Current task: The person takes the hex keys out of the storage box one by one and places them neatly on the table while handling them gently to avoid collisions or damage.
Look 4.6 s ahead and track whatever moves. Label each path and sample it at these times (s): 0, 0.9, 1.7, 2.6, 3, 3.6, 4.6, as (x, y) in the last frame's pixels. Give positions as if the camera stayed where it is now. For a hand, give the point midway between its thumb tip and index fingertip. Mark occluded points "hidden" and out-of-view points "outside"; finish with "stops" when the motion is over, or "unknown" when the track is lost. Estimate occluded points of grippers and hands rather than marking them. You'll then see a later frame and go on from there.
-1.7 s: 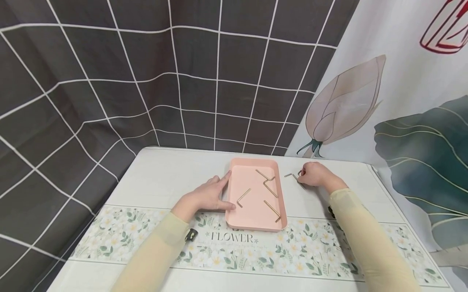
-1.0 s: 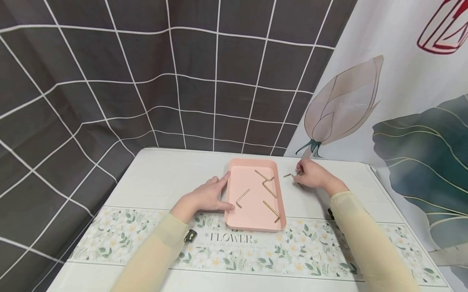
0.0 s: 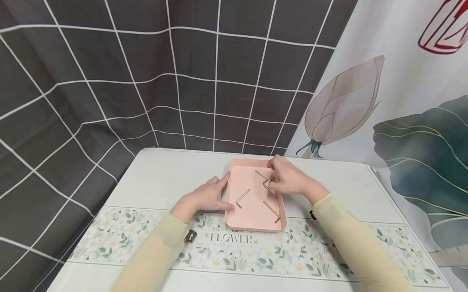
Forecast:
right hand: (274, 176) (253, 191) (248, 199) (246, 200) stops

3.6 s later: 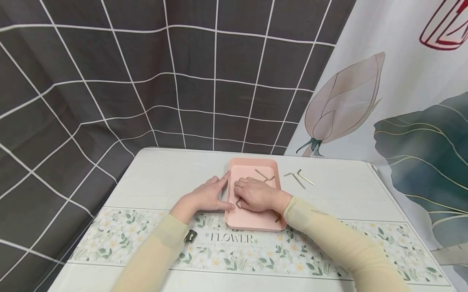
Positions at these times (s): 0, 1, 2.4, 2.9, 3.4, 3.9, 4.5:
gold L-shaped hex key: (240, 200) (240, 200) (247, 190) (254, 184) (262, 180) (268, 177) (278, 175)
right hand: (243, 200) (245, 201) (252, 190) (261, 184) (269, 180) (275, 179) (286, 176)

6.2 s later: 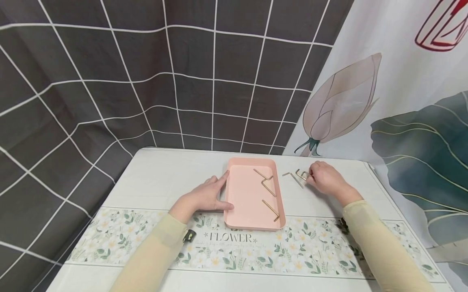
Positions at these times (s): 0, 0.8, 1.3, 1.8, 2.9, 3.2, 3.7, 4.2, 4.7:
right hand: (315, 176) (321, 172) (319, 173) (319, 175) (319, 174) (318, 171) (313, 167) (303, 166) (290, 165)

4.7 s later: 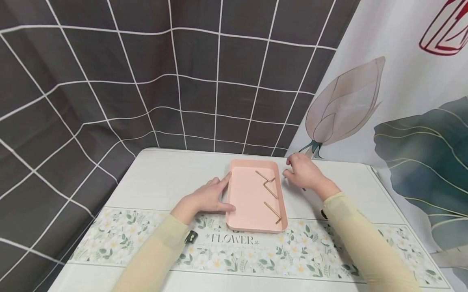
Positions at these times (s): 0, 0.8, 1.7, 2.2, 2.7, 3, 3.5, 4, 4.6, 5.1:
right hand: (292, 167) (274, 170) (266, 174) (266, 175) (265, 173) (264, 173) (263, 173) (263, 173) (262, 173) (262, 176)

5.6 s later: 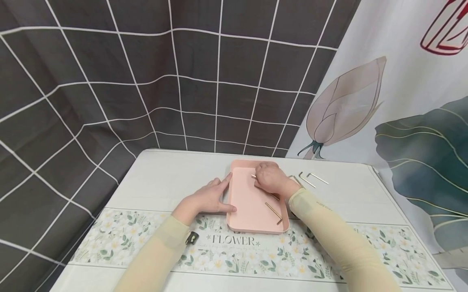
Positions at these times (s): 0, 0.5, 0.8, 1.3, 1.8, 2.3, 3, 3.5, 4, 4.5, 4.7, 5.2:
gold L-shaped hex key: (254, 176) (255, 175) (256, 172) (260, 171) (263, 170) (269, 169) (283, 170) (289, 170) (296, 170) (302, 171) (305, 171) (312, 172)
right hand: (261, 177) (261, 175) (263, 173) (267, 170) (271, 170) (278, 170) (291, 172) (297, 172) (303, 173) (311, 175) (313, 175) (319, 176)

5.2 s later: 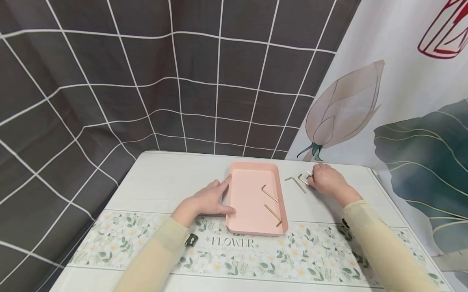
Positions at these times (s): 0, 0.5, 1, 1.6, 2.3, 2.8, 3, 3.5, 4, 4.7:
gold L-shaped hex key: (311, 174) (319, 174) (323, 174) (323, 175) (320, 175) (320, 175) (319, 176) (320, 176) hidden hidden
right hand: (319, 178) (328, 178) (333, 179) (332, 178) (329, 179) (329, 179) (329, 179) (330, 179) (324, 174) (306, 171)

